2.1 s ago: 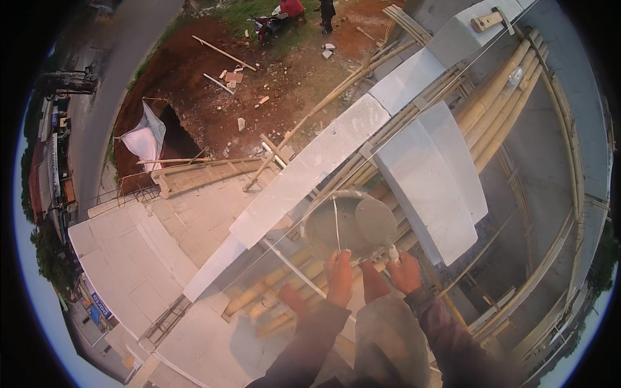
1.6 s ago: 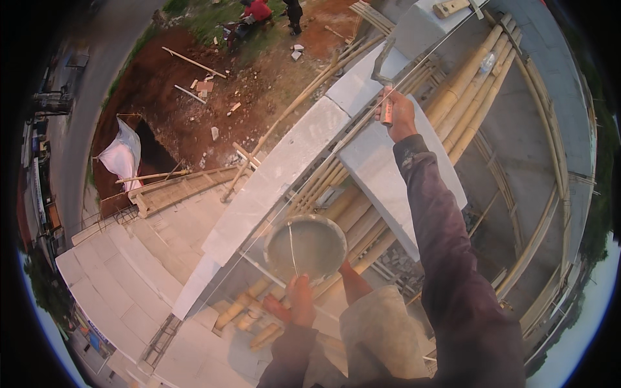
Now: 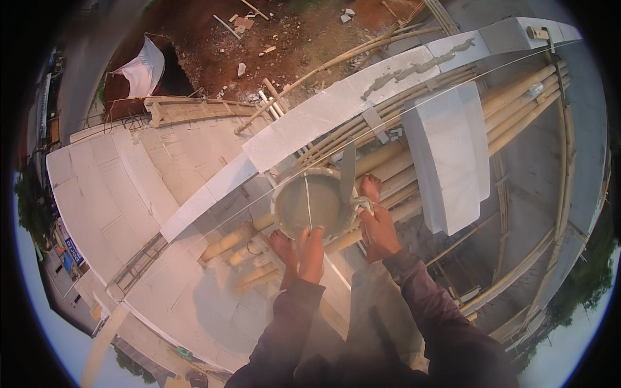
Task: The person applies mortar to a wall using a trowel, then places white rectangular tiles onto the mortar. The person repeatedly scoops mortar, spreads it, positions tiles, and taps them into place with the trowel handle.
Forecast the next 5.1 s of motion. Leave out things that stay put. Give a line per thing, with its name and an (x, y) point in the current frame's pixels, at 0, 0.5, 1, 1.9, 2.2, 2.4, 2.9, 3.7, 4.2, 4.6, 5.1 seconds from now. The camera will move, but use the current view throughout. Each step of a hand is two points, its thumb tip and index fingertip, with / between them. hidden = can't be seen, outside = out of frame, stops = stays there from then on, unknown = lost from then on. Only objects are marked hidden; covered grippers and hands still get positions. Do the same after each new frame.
mortar bucket: (310, 204) (330, 190) (329, 186) (341, 197) (343, 192) (346, 188) (371, 177) (404, 154) (405, 149) (386, 162) (341, 194)
steel trowel: (350, 179) (346, 196) (362, 100) (471, 48) (470, 49) (470, 50) (431, 140) (409, 175) (420, 166) (499, 79) (537, 82)
left hand: (320, 227)/(322, 233) (336, 217)/(331, 230) (332, 213)/(332, 221) (331, 225)/(327, 218) (333, 223)/(327, 219) (337, 221)/(328, 218) (375, 205)/(373, 213) (411, 185)/(403, 199) (406, 180)/(399, 192) (383, 195)/(377, 200) (336, 222)/(331, 224)
right hand: (359, 201)/(361, 203) (351, 217)/(353, 223) (357, 132)/(358, 140) (464, 63)/(459, 71) (469, 61)/(463, 69) (468, 62)/(463, 71) (448, 168)/(445, 169) (426, 210)/(432, 199) (445, 197)/(447, 184) (523, 105)/(517, 104) (552, 94)/(551, 103)

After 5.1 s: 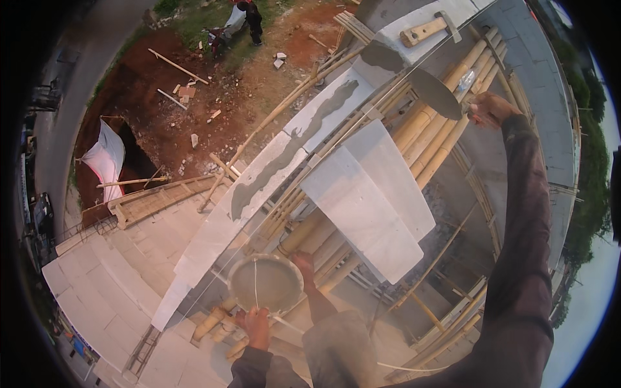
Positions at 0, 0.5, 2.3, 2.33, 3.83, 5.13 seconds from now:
mortar bucket: (266, 284) (268, 279) (287, 258) (288, 257) (241, 308) (235, 357)
steel trowel: (441, 97) (392, 66) (312, 270) (314, 267) (270, 300) (253, 349)
left hand: (265, 310)/(265, 310) (261, 311)/(261, 310) (295, 292)/(290, 304) (295, 290)/(290, 302) (250, 338)/(251, 343) (244, 375)/(245, 375)
right hand: (465, 103)/(468, 115) (417, 78)/(424, 85) (333, 293)/(337, 281) (340, 291)/(343, 278) (278, 308)/(285, 306) (251, 353)/(259, 354)

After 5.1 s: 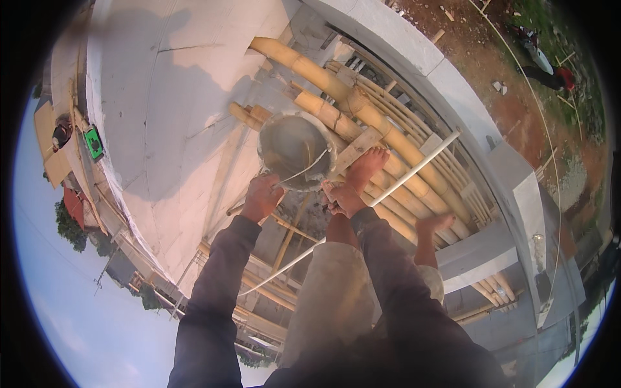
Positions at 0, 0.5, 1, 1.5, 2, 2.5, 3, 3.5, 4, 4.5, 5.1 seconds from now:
steel trowel: (320, 178) (321, 170) (331, 169) hidden hidden hidden hidden hidden hidden hidden hidden
white rectangular block: (474, 257) (474, 257) (474, 257) (474, 257) (474, 257) (472, 261) (464, 267) (472, 280) (474, 283) (510, 329) (568, 325)
left hand: (280, 191)/(274, 188) (282, 194)/(277, 192) (285, 203)/(281, 194) (290, 174)/(285, 151) (430, 202)/(435, 190) (509, 243)/(516, 230) (502, 256)/(507, 242) (492, 268)/(497, 269) (492, 263)/(496, 271) (494, 324)/(526, 307) unknown
right hand: (324, 183)/(324, 194) (339, 177)/(339, 180) (351, 171)/(354, 171) (448, 196)/(445, 197) (435, 261)/(431, 262) (414, 286)/(406, 280) (411, 288)/(402, 289) (427, 293)/(431, 296) (425, 295)/(442, 295) (481, 333)/(501, 323) (549, 347)/(567, 348)

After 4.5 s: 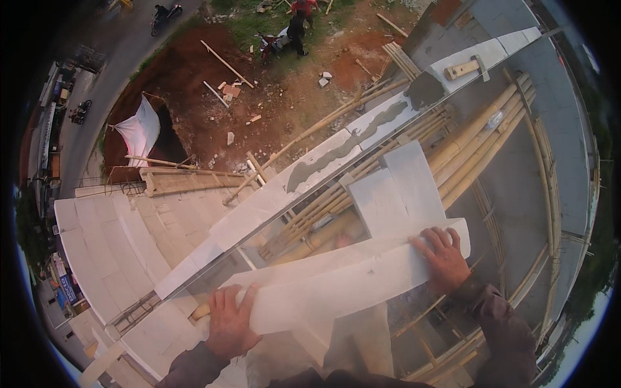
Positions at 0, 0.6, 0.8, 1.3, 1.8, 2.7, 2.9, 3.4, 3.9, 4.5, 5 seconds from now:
white rectangular block: (340, 281) (265, 146) (284, 140) (321, 151) (330, 150) (340, 147) (341, 146) (355, 135) (359, 133) (352, 137) (315, 162)
wooden-handled hatchet: (466, 68) (466, 68) (466, 68) (466, 68) (466, 68) hidden hidden (461, 66) (478, 58) (457, 107) (427, 214)
left hand: (264, 329)/(255, 286) (165, 268)/(112, 206) (204, 238)/(171, 180) (259, 213)/(244, 165) (270, 205)/(258, 160) (286, 196)/(275, 151) (286, 196)/(275, 152) (288, 203)/(274, 155) (287, 206)/(274, 156) (287, 203)/(274, 154) (282, 278)/(273, 255)
right hand: (430, 272)/(414, 240) (457, 95)/outside (408, 80)/(355, 40) (412, 105)/(370, 80) (408, 111)/(378, 83) (420, 103)/(391, 75) (420, 104)/(390, 75) (456, 54)/(459, 42) (470, 60)/(471, 58) (456, 135)/(465, 118) (394, 241)/(409, 232)

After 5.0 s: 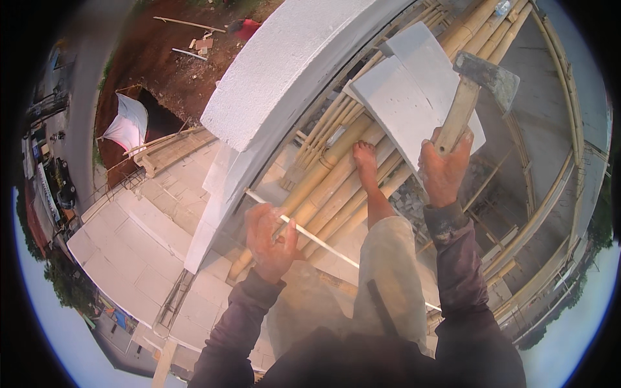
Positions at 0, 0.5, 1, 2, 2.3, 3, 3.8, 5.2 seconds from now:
wooden-handled hatchet: (466, 100) (399, 164) outside outside (194, 94) (177, 221) outside outside
left hand: (292, 221)/(268, 196) (276, 132)/(257, 114) (284, 126)/(248, 111) (286, 122)/(249, 104) (291, 122)/(248, 101) (285, 105)/(251, 92) (290, 120)/(250, 103) (283, 124)/(258, 109)
right hand: (429, 140)/(446, 126) (381, 200)/(395, 181) outside (417, 41)/(417, 2) (335, 78)/(266, 30) (207, 188)/(200, 180) outside outside

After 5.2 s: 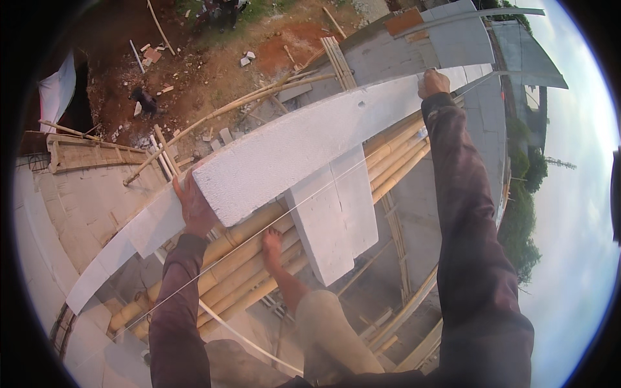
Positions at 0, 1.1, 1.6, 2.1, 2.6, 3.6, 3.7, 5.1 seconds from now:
steel trowel: (172, 349) (172, 349) (172, 349) (183, 346) (170, 353) (159, 349) (156, 344) (111, 257)
wooden-handled hatchet: (425, 81) (406, 91) hidden hidden hidden hidden hidden hidden
left hand: (222, 193)/(204, 168) (207, 264)/(188, 239) (187, 378)/(178, 380) (169, 376)/(171, 375) (148, 368)/(143, 367) (202, 374)/(198, 371) (202, 373)/(198, 370) (211, 361)/(207, 358)
right hand: (419, 77)/(421, 76) (281, 271)/(281, 265) (168, 349)/(169, 344) (187, 344)/(186, 337) (182, 358)/(184, 352) (175, 350)/(177, 342) (174, 346)/(175, 338) (127, 263)/(121, 255)

